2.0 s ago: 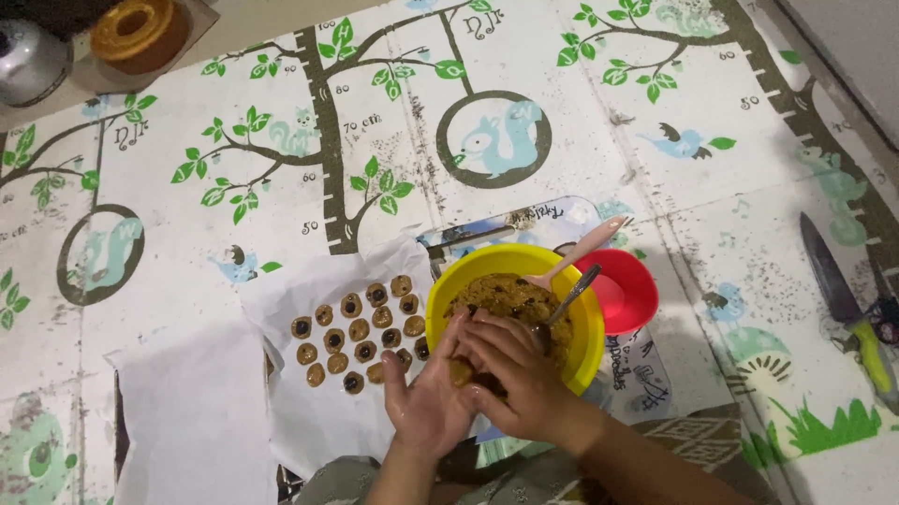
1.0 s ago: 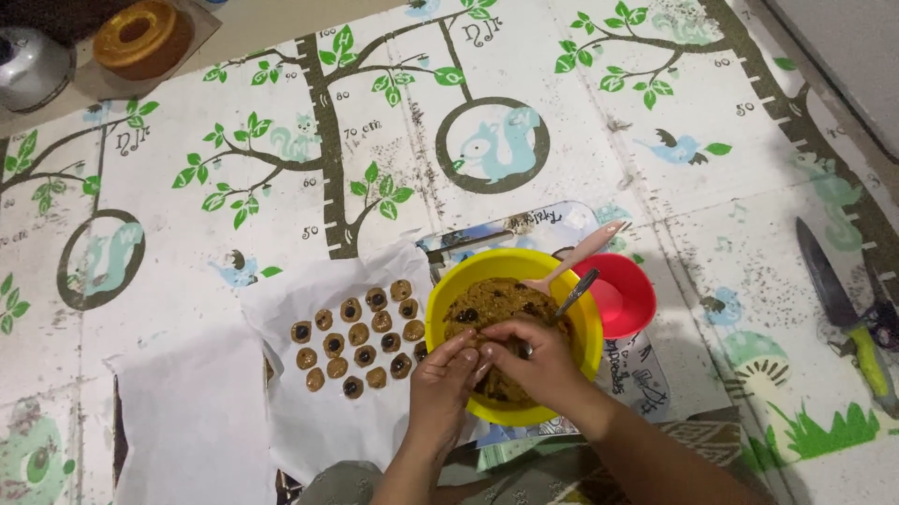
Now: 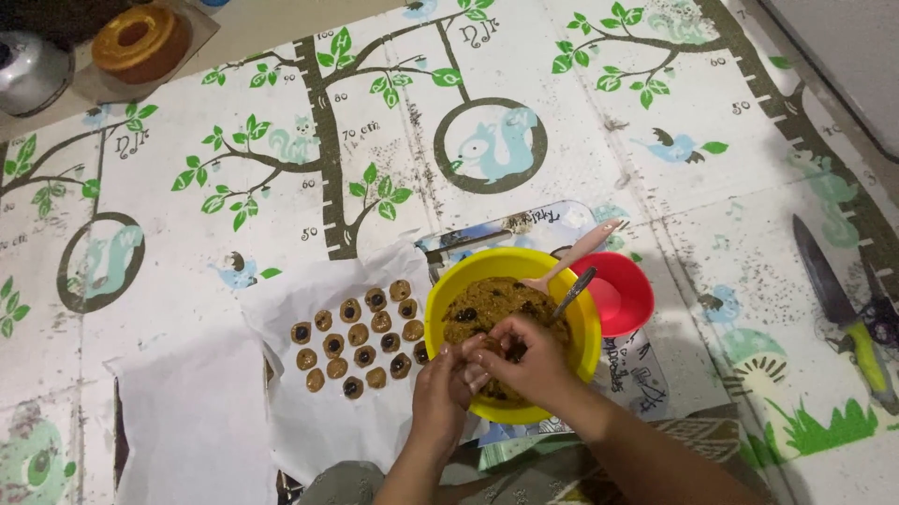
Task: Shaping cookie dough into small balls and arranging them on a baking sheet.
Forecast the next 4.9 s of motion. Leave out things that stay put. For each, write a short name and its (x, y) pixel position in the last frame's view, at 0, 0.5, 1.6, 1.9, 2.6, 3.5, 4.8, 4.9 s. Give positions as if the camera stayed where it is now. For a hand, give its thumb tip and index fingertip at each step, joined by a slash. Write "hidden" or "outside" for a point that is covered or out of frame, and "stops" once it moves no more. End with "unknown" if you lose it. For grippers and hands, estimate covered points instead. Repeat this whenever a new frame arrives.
left hand: (444, 347)/(480, 340) (428, 342)/(469, 340) (440, 345)/(478, 341) (438, 344)/(477, 340) (425, 343)/(469, 338) (447, 354)/(477, 342) (429, 346)/(469, 337) (428, 346)/(467, 337)
right hand: (483, 359)/(495, 345) (490, 364)/(489, 338) (489, 346)/(495, 343) (482, 363)/(492, 341) (490, 356)/(484, 335) (482, 352)/(492, 345) (491, 349)/(483, 333) (497, 342)/(484, 333)

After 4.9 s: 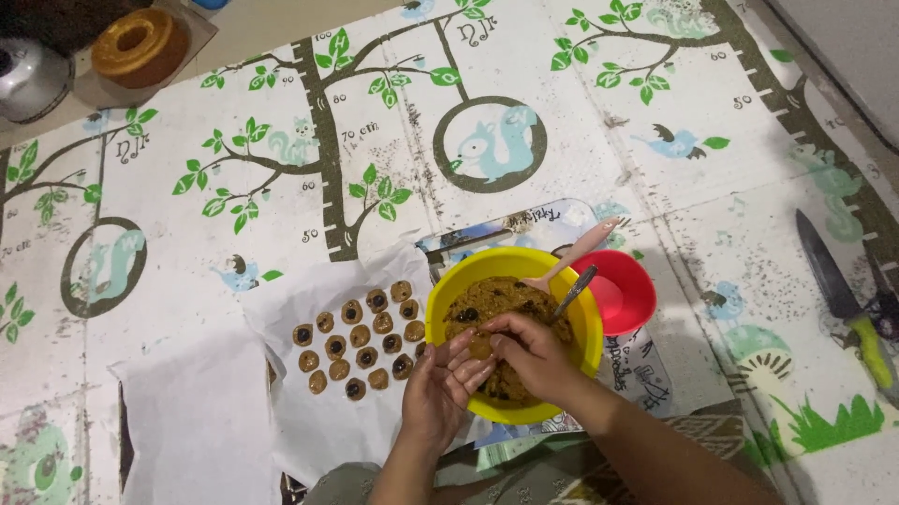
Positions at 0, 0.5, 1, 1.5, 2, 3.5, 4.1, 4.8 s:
left hand: (428, 346)/(467, 337) (444, 353)/(477, 340) (448, 355)/(480, 343) (434, 352)/(473, 340) (426, 349)/(466, 341) (429, 359)/(469, 334) stops
right hand: (497, 341)/(484, 333) (488, 350)/(490, 342) (490, 344)/(489, 343) (493, 346)/(486, 340) (485, 369)/(481, 339) (489, 358)/(482, 328) (488, 356)/(484, 330) (495, 341)/(487, 338)

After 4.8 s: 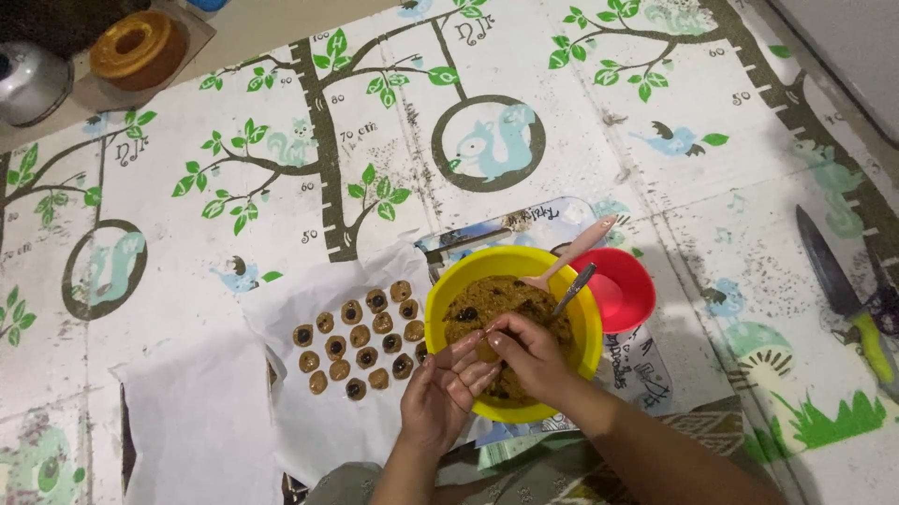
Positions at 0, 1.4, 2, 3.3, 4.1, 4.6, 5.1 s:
small cookie dough ball: (487, 348) (467, 347) (415, 367) (335, 399) stops
left hand: (429, 357)/(472, 339) (476, 365)/(469, 332) (405, 372)/(409, 354) (329, 399)/(317, 394) (332, 408)/(319, 397) (311, 394)/(299, 380) (356, 385)/(374, 358)
right hand: (496, 340)/(487, 337) (486, 355)/(478, 339) (480, 376)/(464, 355) (481, 368)/(475, 348) (482, 370)/(476, 350) (658, 238)/(664, 244) (564, 296)/(581, 293)

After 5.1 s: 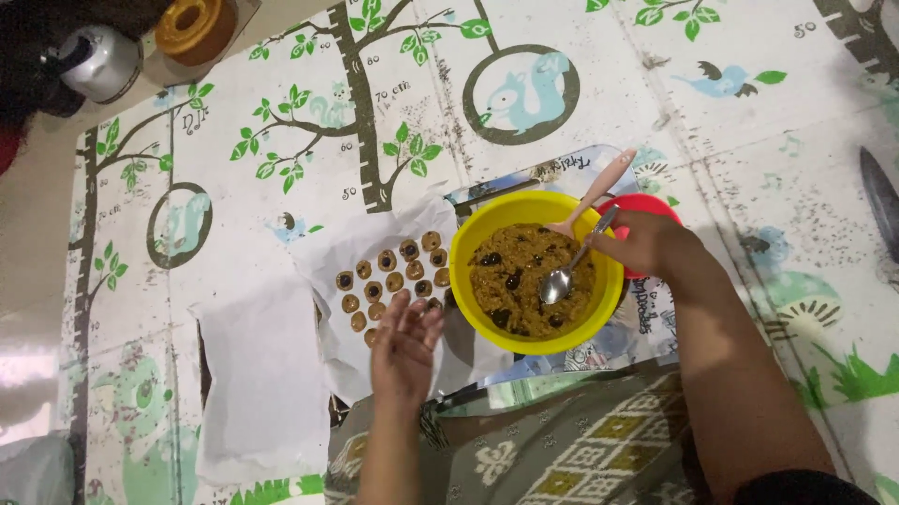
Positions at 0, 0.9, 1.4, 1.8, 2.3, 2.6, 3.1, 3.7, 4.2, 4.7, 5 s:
metal spoon: (580, 254) (606, 230) (585, 244) (572, 245) (573, 246) (555, 254) (554, 246) (560, 267) (563, 269) (573, 259) (567, 265)
small lump of cookie dough: hidden hidden hidden hidden hidden (501, 287) (485, 276) (472, 285) stops
left hand: (387, 314)/(405, 293) (405, 317)/(419, 298) (418, 316)/(432, 299) (419, 315)/(432, 298) (423, 320)/(422, 300) (509, 309)/(476, 263) (476, 283)/(470, 272) (452, 282)/(465, 269) (471, 292)/(464, 268) (464, 292)/(464, 270) (463, 292)/(465, 271)
right hand: (587, 235)/(611, 236) (622, 225)/(638, 241) (595, 228)/(594, 243) (586, 231)/(585, 250) (594, 232)/(577, 239) (575, 234)/(561, 248) (572, 231)/(571, 243) (562, 253)/(574, 268) (570, 245)/(571, 266) (578, 241)/(577, 265) (572, 240)/(587, 267)

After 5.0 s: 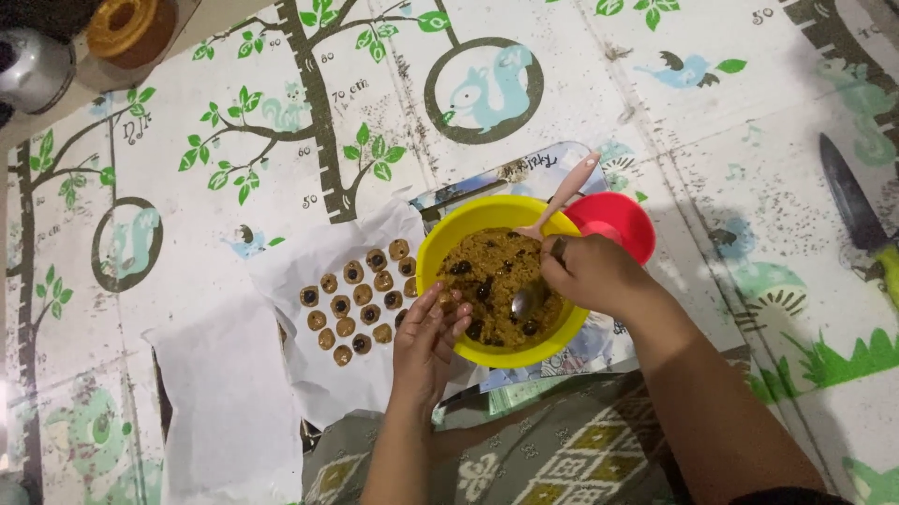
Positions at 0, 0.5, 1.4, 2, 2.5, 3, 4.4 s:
metal spoon: (541, 278) (530, 281) (541, 270) (531, 290) (527, 297) (513, 309) (515, 280)
right hand: (545, 252)/(560, 278) (538, 266)/(530, 267) (555, 251)/(542, 267) (533, 266)/(556, 295) (528, 284)/(544, 302) (511, 300)/(516, 315) (528, 258)/(519, 261)

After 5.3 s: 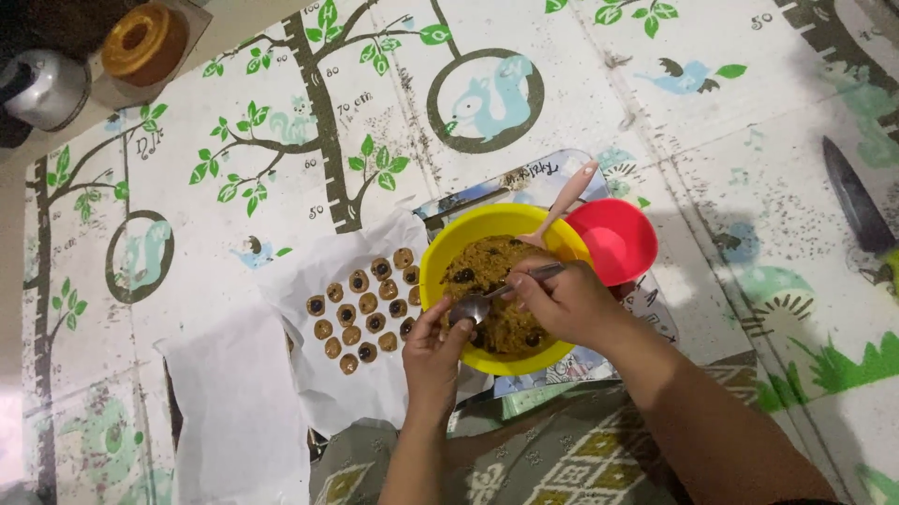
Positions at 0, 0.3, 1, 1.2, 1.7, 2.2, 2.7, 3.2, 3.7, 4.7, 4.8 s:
metal spoon: (503, 290) (509, 287) (552, 270) (556, 263) stops
small lump of cookie dough: (451, 320) (451, 316) (460, 314) (464, 314) (472, 308) stops
left hand: (467, 324)/(447, 299) (452, 319)/(442, 300) (454, 324)/(449, 302) (461, 324)/(457, 303) (462, 321)/(463, 296) (468, 317)/(472, 296) (461, 314)/(472, 291) (473, 317)/(482, 293) (462, 314)/(464, 291) (463, 313)/(472, 293) (462, 315)/(472, 294)
right hand: (516, 276)/(512, 295) (530, 271)/(528, 296) (558, 260)/(577, 250) (574, 237)/(620, 182) (495, 315)/(501, 278) (492, 310)/(481, 295) (480, 318)/(471, 286) (477, 323)/(467, 300) (473, 333)/(462, 296) (486, 324)/(479, 299) (487, 326)/(482, 299)

